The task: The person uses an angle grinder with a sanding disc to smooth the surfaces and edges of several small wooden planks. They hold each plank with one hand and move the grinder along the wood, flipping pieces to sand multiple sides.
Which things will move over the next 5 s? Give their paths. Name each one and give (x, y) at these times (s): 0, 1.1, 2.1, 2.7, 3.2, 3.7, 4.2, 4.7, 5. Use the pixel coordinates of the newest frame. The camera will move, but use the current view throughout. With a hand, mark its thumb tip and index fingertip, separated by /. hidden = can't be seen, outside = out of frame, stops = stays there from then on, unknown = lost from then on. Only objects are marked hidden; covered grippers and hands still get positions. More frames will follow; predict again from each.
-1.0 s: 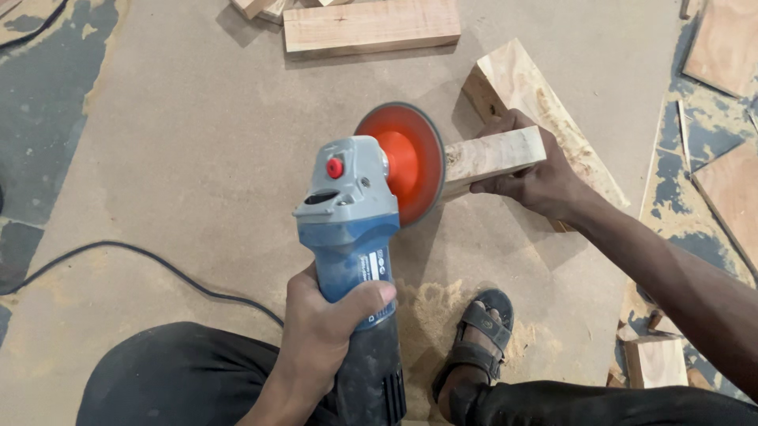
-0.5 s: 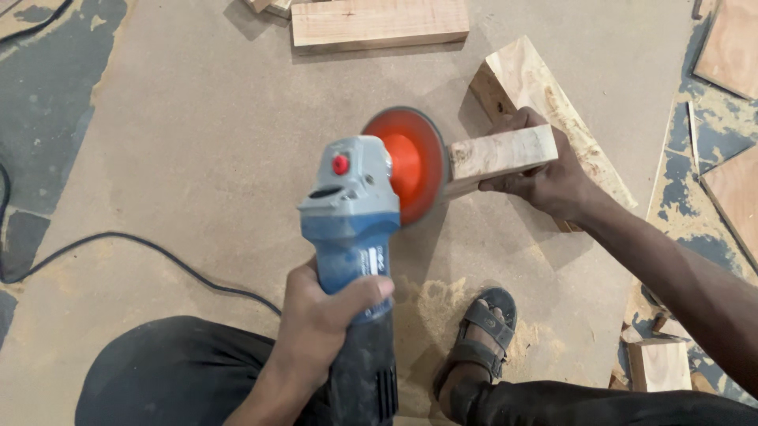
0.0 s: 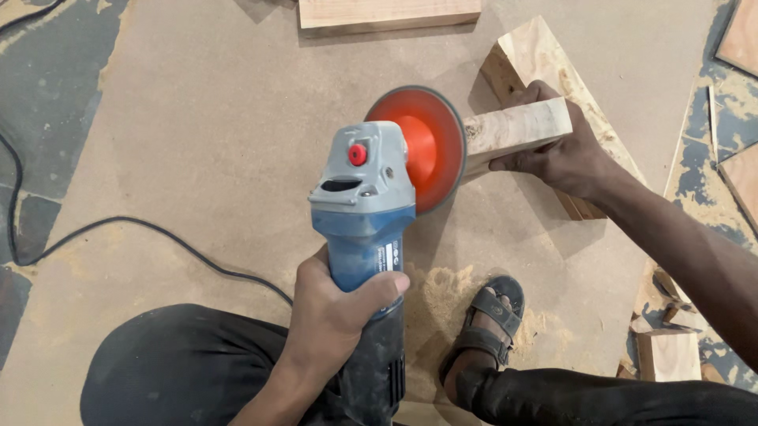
blue angle grinder with orange sanding disc: (367, 237) (386, 263) (400, 293) (343, 251) (295, 248) (293, 269) (322, 269) (350, 273) (378, 286)
short pale wooden plank with rough corner: (509, 135) (530, 128) (528, 131) (506, 162) (528, 191) (528, 191) (533, 181) (528, 168) (527, 165)
left hand: (398, 278)/(385, 260) (418, 311)/(400, 287) (411, 338)/(396, 292) (376, 287)/(361, 263) (325, 279)/(327, 260) (325, 301)/(325, 279) (354, 308)/(346, 281) (381, 323)/(368, 290) (405, 336)/(385, 293)
right hand: (494, 164)/(506, 124) (511, 153)/(503, 126) (509, 158)/(497, 132) (515, 179)/(494, 137) outside (691, 154)/(743, 102) (580, 161)/(561, 110) (550, 170)/(543, 105) (542, 166)/(533, 114)

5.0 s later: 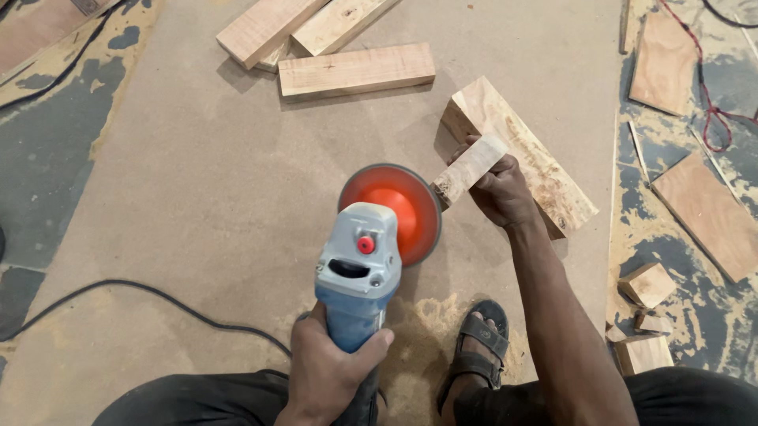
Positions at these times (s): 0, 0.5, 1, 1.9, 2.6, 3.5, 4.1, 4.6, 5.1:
blue angle grinder with orange sanding disc: (355, 296) (371, 301) (299, 260) (323, 277) (292, 267) (342, 291) (372, 301) (298, 267) (334, 288)
short pale wooden plank with rough corner: (464, 174) (469, 173) (447, 177) (435, 206) (429, 206) (444, 206) (462, 201) (428, 195) (436, 192)
left hand: (384, 335)/(363, 304) (392, 336)/(367, 302) (331, 291)/(323, 277) (359, 314)/(335, 287) (335, 292)/(310, 272) (380, 320)/(350, 293) (398, 337)/(370, 297) (340, 305)/(313, 285) (361, 324)/(334, 288)
right hand: (481, 177)/(467, 139) (479, 184)/(464, 147) (455, 194)/(471, 154) (436, 167)/(410, 181) (437, 165)/(418, 183) (438, 160)/(423, 183) (436, 160)/(424, 181) (441, 158)/(427, 178) (447, 152)/(434, 174)

